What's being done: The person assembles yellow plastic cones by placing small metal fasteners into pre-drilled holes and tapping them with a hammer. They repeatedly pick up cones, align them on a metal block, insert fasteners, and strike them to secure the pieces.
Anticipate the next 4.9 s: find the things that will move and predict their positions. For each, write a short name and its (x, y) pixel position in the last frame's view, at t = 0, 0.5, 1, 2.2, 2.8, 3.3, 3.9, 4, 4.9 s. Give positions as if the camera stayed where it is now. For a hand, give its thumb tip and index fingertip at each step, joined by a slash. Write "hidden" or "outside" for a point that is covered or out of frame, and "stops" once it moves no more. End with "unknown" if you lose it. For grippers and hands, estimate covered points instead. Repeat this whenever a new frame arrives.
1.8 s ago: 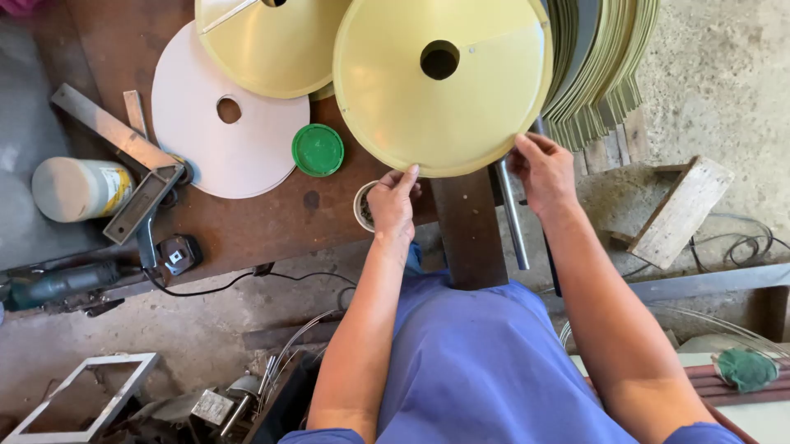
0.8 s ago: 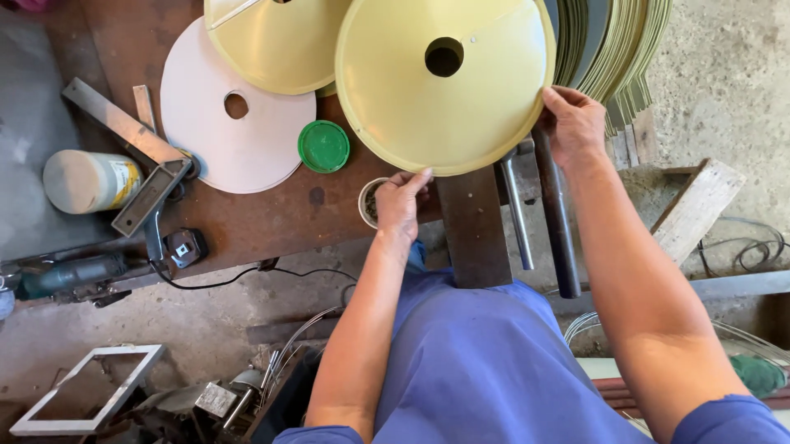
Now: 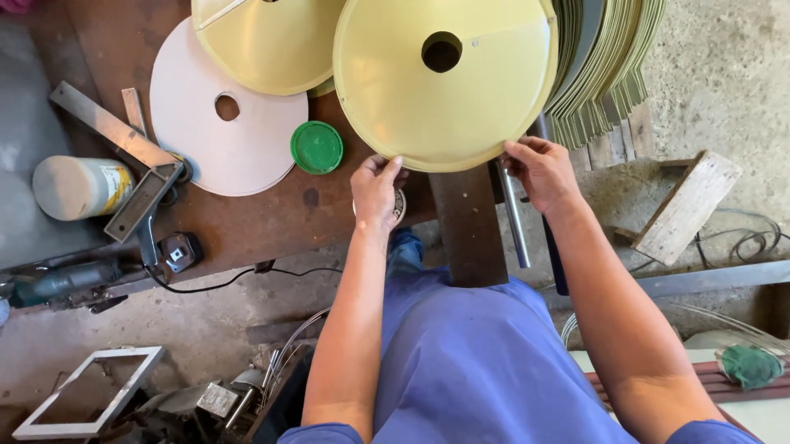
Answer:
left hand: (398, 158)/(398, 155) (408, 159)/(411, 160) (404, 166)/(406, 166) (421, 169)/(420, 175) (422, 166)/(422, 173) (427, 161)/(424, 176) (424, 160)/(421, 175) (423, 161)/(421, 175) (419, 163)/(421, 169)
right hand: (511, 143)/(506, 143) (516, 137)/(511, 138) (544, 97)/(544, 96) (495, 158)/(496, 163) (494, 157)/(495, 160) (495, 161)/(493, 163) (462, 197)/(464, 188) (461, 193)/(463, 187) (508, 143)/(505, 140)

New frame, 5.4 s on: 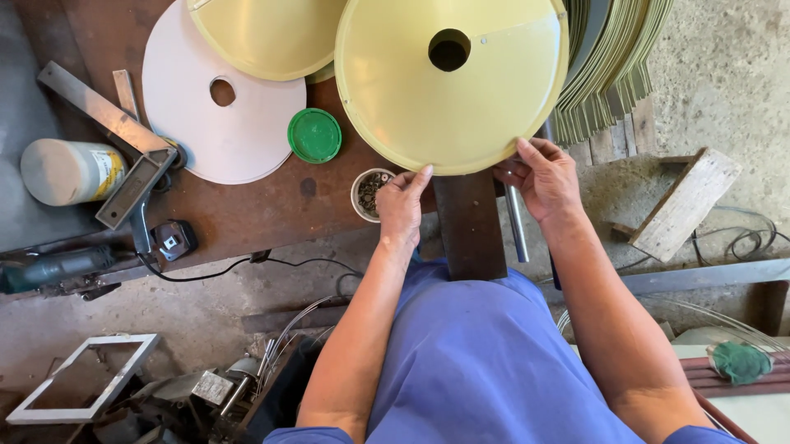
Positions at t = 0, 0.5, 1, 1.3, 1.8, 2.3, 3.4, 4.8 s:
ball-peen hammer with steel handle: (513, 212) (513, 212) (513, 212) (513, 212) (514, 206) (531, 196) (489, 197) (463, 169)
right hand: (525, 141)/(520, 141) (524, 143)/(523, 145) (524, 145)/(525, 147) (523, 145)/(521, 147) (503, 183)/(522, 183) (524, 214)/(525, 223) (477, 212)/(492, 215) (459, 189)/(468, 184)

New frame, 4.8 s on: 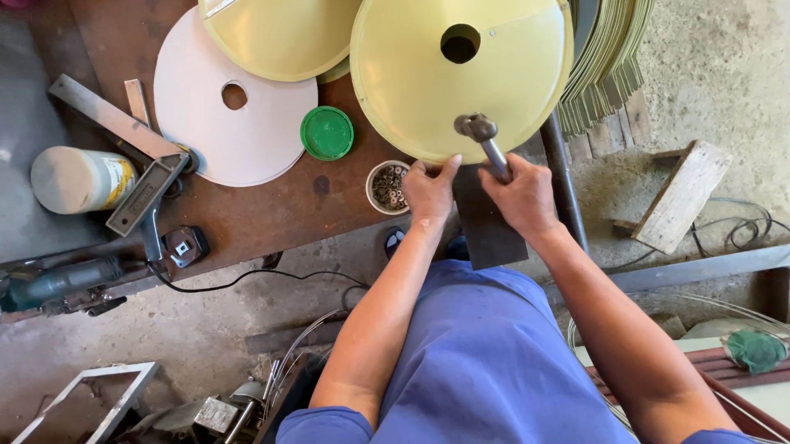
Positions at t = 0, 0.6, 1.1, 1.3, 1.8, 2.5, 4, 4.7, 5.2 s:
ball-peen hammer with steel handle: (489, 149) (487, 137) (516, 168) (598, 189) (512, 179) (524, 174) (513, 192) (557, 178) (561, 188)
left hand: (457, 157)/(446, 168) (456, 158)/(445, 169) (457, 158)/(445, 171) (458, 158)/(444, 169) (456, 160)/(443, 172) (466, 165)/(455, 160) (460, 166)/(453, 173) (449, 165)/(442, 171) (407, 153)/(417, 159)
right hand: (482, 172)/(490, 168) (479, 162)/(488, 159) (514, 192)/(531, 206) (561, 215)/(563, 216) (511, 191)/(528, 205) (513, 189)/(527, 205) (511, 213)/(531, 229) (554, 200)/(564, 215) (506, 153)/(502, 153)

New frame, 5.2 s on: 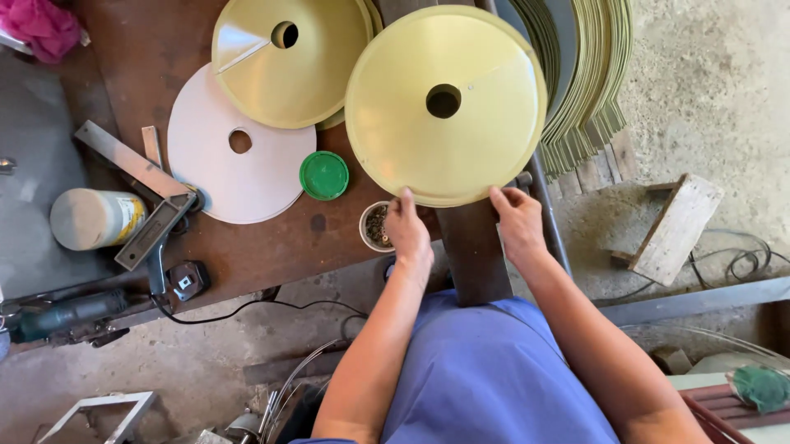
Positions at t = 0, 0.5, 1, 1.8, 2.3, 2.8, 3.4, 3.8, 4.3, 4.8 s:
yellow cone with center hole: (446, 105) (445, 116) (441, 116) (463, 124) (463, 119) (469, 113) (465, 115) stops
ball-peen hammer with steel handle: (547, 246) (547, 275) stops
small metal rivet: hidden hidden hidden hidden hidden hidden hidden (412, 221) (480, 224) (481, 235)
left hand: (404, 189)/(414, 194) (424, 213)/(427, 215) (384, 192)/(392, 194) (410, 202)/(416, 206) (400, 188)/(403, 189) (366, 207)/(363, 205) (384, 227)/(388, 220) (419, 222)/(413, 220) (479, 228)/(475, 224) (438, 218)/(435, 219)
right hand: (498, 189)/(495, 188) (533, 152)/(524, 157) (507, 192)/(505, 194) (525, 182)/(521, 180) (512, 197)/(509, 194) (511, 195)/(512, 198) stops

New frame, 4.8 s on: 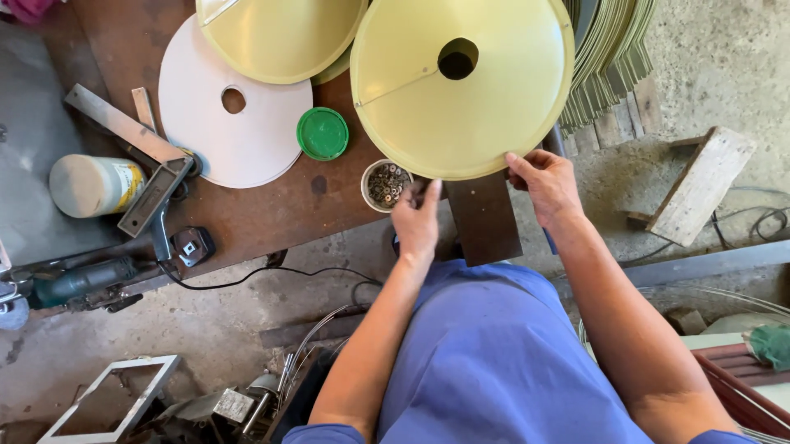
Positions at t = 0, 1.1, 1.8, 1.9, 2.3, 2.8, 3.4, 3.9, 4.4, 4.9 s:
left hand: (436, 183)/(434, 184) (423, 177)/(429, 182) (423, 182)/(427, 185) (424, 183)/(429, 184) (409, 196)/(405, 193) (385, 185)/(387, 171) (472, 206)/(471, 205) (456, 194)/(441, 206) (432, 182)/(431, 181) (431, 182)/(432, 183)
right hand: (511, 157)/(512, 164) (508, 171)/(509, 169) stops

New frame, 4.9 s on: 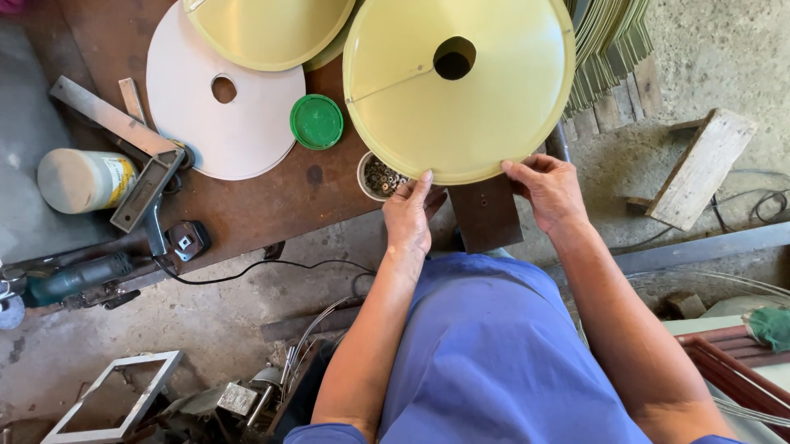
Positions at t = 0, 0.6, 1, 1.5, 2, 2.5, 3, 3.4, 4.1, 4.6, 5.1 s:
ball-peen hammer with steel handle: hidden hidden hidden (548, 161) (517, 192) (508, 194) (500, 191) (501, 196) (482, 175) (480, 174) (541, 202)
left hand: (427, 176)/(429, 176) (427, 178)/(431, 177) (441, 174)/(438, 170) stops
right hand: (508, 165)/(510, 164) (508, 167)/(509, 165) (519, 159)/(514, 161) (535, 155)/(547, 148) (517, 207)/(519, 193) (506, 208)/(511, 188) (499, 210)/(504, 200) (482, 209)/(498, 206) (473, 185)/(487, 187) (472, 184)/(484, 182) (521, 225)/(529, 222)

